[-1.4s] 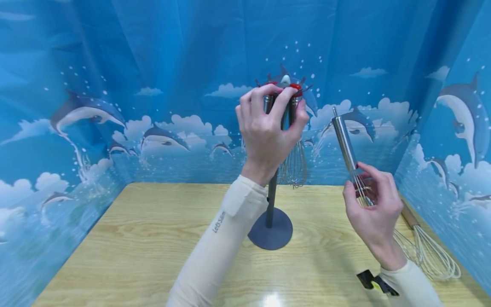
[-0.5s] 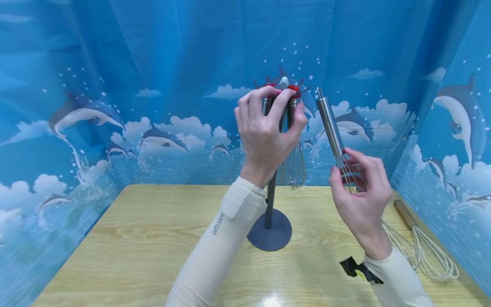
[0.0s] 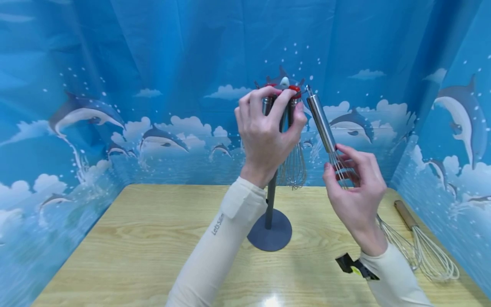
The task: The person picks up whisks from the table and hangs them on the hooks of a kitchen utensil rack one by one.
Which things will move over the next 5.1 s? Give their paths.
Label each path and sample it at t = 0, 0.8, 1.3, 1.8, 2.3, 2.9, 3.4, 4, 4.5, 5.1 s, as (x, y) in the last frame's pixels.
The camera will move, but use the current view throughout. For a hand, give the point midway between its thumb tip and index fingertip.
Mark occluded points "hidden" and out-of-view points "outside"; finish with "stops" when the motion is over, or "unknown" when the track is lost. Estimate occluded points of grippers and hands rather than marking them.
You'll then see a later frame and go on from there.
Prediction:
small steel whisk: (329, 145) (306, 145) (297, 142) (297, 142) (297, 142) (297, 142) (297, 142) hidden hidden hidden
left hand: (296, 97) (283, 102) (270, 88) (277, 91) (283, 95) (287, 96) (293, 96) (297, 95) stops
right hand: (333, 156) (306, 163) (302, 165) (315, 171) (340, 176) (352, 194) (366, 213) unknown

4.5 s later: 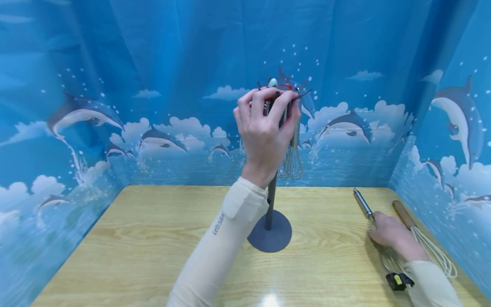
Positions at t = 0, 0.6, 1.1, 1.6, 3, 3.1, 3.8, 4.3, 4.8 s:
large steel whisk: hidden (374, 222) (372, 202) (365, 182) (346, 164) (345, 163) (334, 159) (321, 162) (298, 162)

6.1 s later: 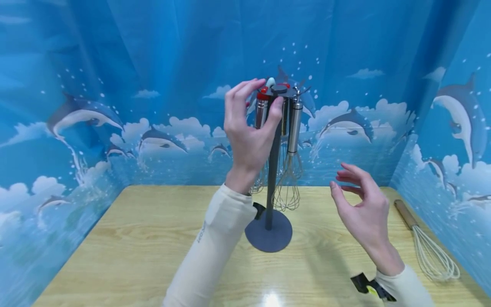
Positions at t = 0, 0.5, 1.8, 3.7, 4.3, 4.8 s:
wooden-handled whisk: (421, 236) (421, 236) (421, 236) (402, 231) (389, 209) (372, 189)
left hand: (271, 90) (274, 91) (285, 97) (292, 96) stops
right hand: (335, 175) (366, 181) (391, 207) (402, 230) (385, 200) (374, 179)

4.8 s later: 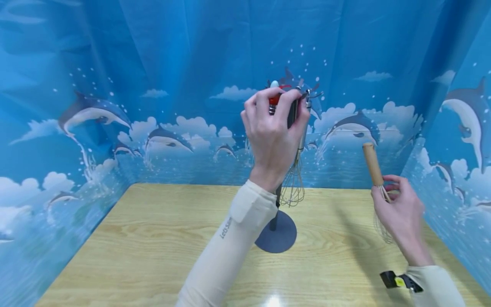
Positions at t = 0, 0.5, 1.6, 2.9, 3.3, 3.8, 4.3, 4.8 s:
wooden-handled whisk: (381, 191) (371, 182) (349, 168) (334, 151) (328, 151) (321, 151) (310, 149) (311, 148)
right hand: (380, 181) (368, 173) (349, 160) (333, 142) (326, 143) (319, 143) (312, 144) (313, 152)

